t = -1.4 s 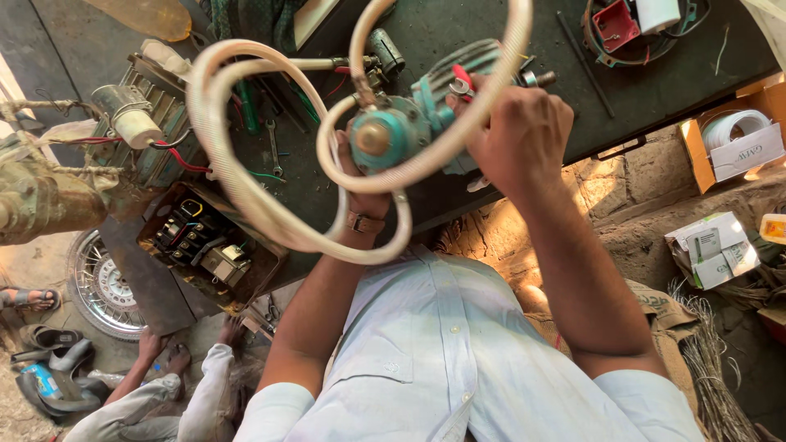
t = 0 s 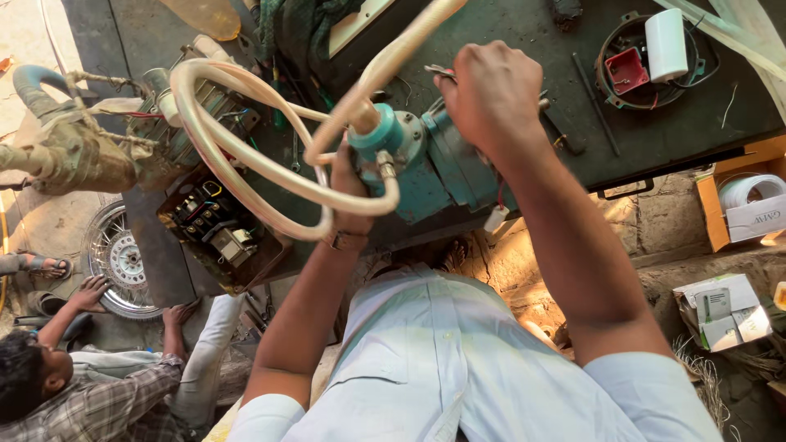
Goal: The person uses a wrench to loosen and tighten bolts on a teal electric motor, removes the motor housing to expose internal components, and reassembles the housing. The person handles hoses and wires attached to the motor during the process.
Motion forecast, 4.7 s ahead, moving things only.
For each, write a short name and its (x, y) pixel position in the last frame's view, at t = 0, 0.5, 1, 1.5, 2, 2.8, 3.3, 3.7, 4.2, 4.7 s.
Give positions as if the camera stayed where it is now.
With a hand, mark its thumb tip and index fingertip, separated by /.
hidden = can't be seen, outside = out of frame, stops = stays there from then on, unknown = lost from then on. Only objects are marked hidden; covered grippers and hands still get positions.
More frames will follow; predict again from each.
teal electric pump motor: (432, 162) (403, 169) (404, 174) (409, 176) (411, 181) (415, 186) (416, 186) (403, 167) (397, 169) (392, 170)
coiled cream braided hoses: (270, 147) (248, 181) (241, 210) (239, 208) (243, 195) (243, 181) (216, 183) (201, 175) (196, 188) (196, 188)
small steel wrench: (442, 71) (384, 86) (359, 94) (357, 97) (367, 104) (377, 110) (371, 109) (347, 100) (339, 99) (351, 86)
left hand: (342, 135)/(365, 121) (321, 162)/(307, 129) (353, 191)/(343, 153) (379, 193)/(355, 155) (326, 198)/(313, 155) (345, 146)/(326, 118) (299, 136)/(293, 122) (294, 145)/(288, 122) (337, 225)/(319, 205) (399, 237)/(398, 220)
right hand: (439, 80)/(465, 86) (396, 92)/(409, 89) (378, 97)/(375, 80) (381, 99)/(380, 88) (385, 116)/(399, 105) (390, 125)/(408, 117) (387, 123)/(404, 114) (366, 103)/(370, 88) (355, 101)/(346, 84) (372, 90)/(372, 81)

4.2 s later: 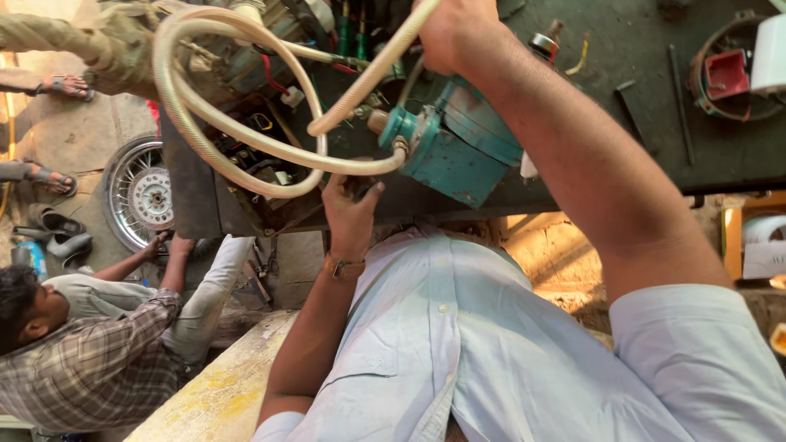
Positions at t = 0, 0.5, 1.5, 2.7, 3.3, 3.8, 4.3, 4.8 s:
teal electric pump motor: (461, 138) (471, 135) (504, 134) (493, 128) (494, 116) stops
small steel wrench: (416, 49) (450, 33) (526, 173) (556, 189) stops
flat dark metal chisel bar: (637, 117) (637, 117) (637, 117) hidden (629, 145) (592, 231) (569, 223) (566, 210)
left hand: (387, 185)/(373, 161) (461, 208)/(465, 190) (478, 163)/(493, 149) (525, 175)/(542, 170) (524, 178)/(535, 175) (524, 178)/(533, 173) (524, 177)/(537, 173) (518, 173)/(534, 176)
right hand: (434, 55)/(428, 33) (473, 41)/(474, 31) (537, 192)/(540, 175) (605, 176)/(588, 170) (623, 149)/(621, 163) (575, 261)/(570, 254) (549, 245)/(562, 242) (554, 233)/(562, 236)

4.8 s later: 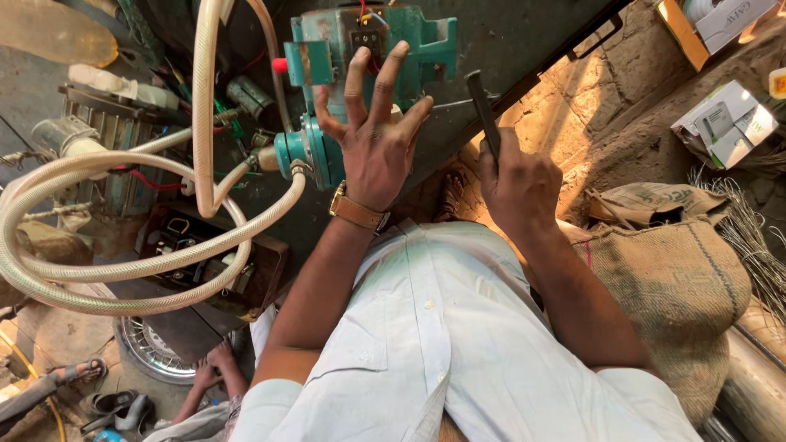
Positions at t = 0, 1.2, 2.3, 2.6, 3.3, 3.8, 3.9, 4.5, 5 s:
flat dark metal chisel bar: (484, 117) (480, 114) (476, 120) (505, 132) (514, 97) (483, 123) (484, 103) (514, 105) (496, 100)
right hand: (484, 145)/(495, 142) (474, 143)/(484, 143) (474, 150)/(489, 152) (478, 153)/(488, 145) (529, 119)/(515, 112) (491, 121)/(471, 126) (493, 120)/(474, 124) (512, 113)/(500, 114) (510, 118)/(494, 121)

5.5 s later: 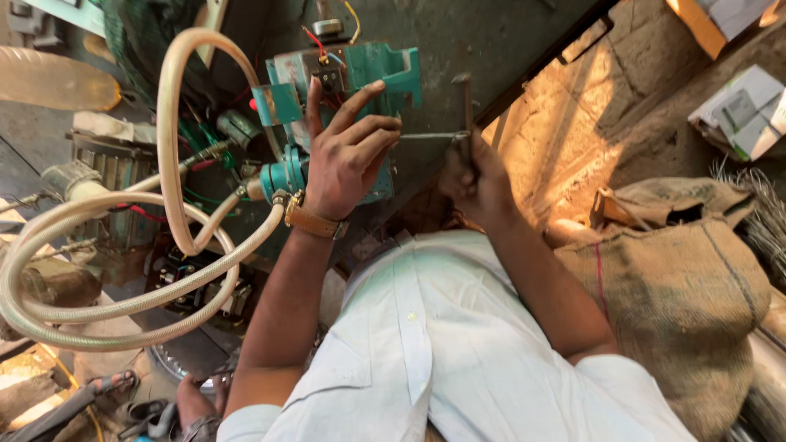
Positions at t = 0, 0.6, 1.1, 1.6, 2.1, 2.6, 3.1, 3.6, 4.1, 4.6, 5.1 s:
small steel wrench: (430, 136) (432, 135) (410, 152) (400, 154) (426, 138) (422, 137) (394, 163) (429, 122) (416, 122) (445, 118) (417, 119)
flat dark metal chisel bar: (464, 119) (485, 123) (433, 141) (394, 178) (479, 80) (446, 32) stops
left hand: (393, 135)/(396, 140) (394, 134)/(396, 138) (392, 137)/(396, 138) (384, 137)/(397, 130) (393, 132)/(395, 131) (391, 130)/(395, 128) (385, 132)/(394, 128) (390, 131)/(397, 119) stops
right hand: (481, 139)/(461, 147) (491, 126)/(473, 138) (464, 154)/(440, 170) (423, 193)/(410, 194) (480, 66)/(471, 78) (430, 160)/(420, 115) (385, 165)/(390, 159) (460, 102)/(447, 110) (440, 99)/(425, 109) (466, 105)/(443, 111) (436, 98)/(413, 109)

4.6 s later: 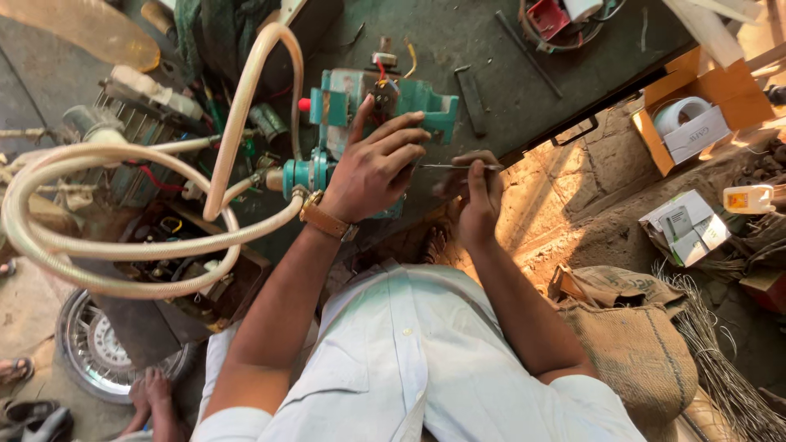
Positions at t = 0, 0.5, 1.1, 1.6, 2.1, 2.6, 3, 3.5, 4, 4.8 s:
small steel wrench: (459, 167) (433, 162) (452, 163) (454, 165) (460, 152) (452, 156) (456, 160) (456, 158) (445, 154) (444, 159)
left hand: (408, 165)/(420, 157) (408, 168)/(420, 156) (408, 167)/(424, 150) (407, 166)/(422, 152) (379, 175)/(399, 149) (384, 178)/(401, 147) (383, 183)/(402, 148) (381, 182)/(401, 147) (379, 181)/(400, 148) (373, 182)/(399, 150)
right hand: (480, 161)/(459, 161) (452, 149)/(431, 153) (456, 157)/(437, 162) (445, 162)/(435, 175) (422, 158)/(425, 156) (422, 156)/(428, 152) (425, 164)/(431, 161) (418, 161)/(426, 155) (414, 161)/(419, 159) (412, 164)/(414, 156)

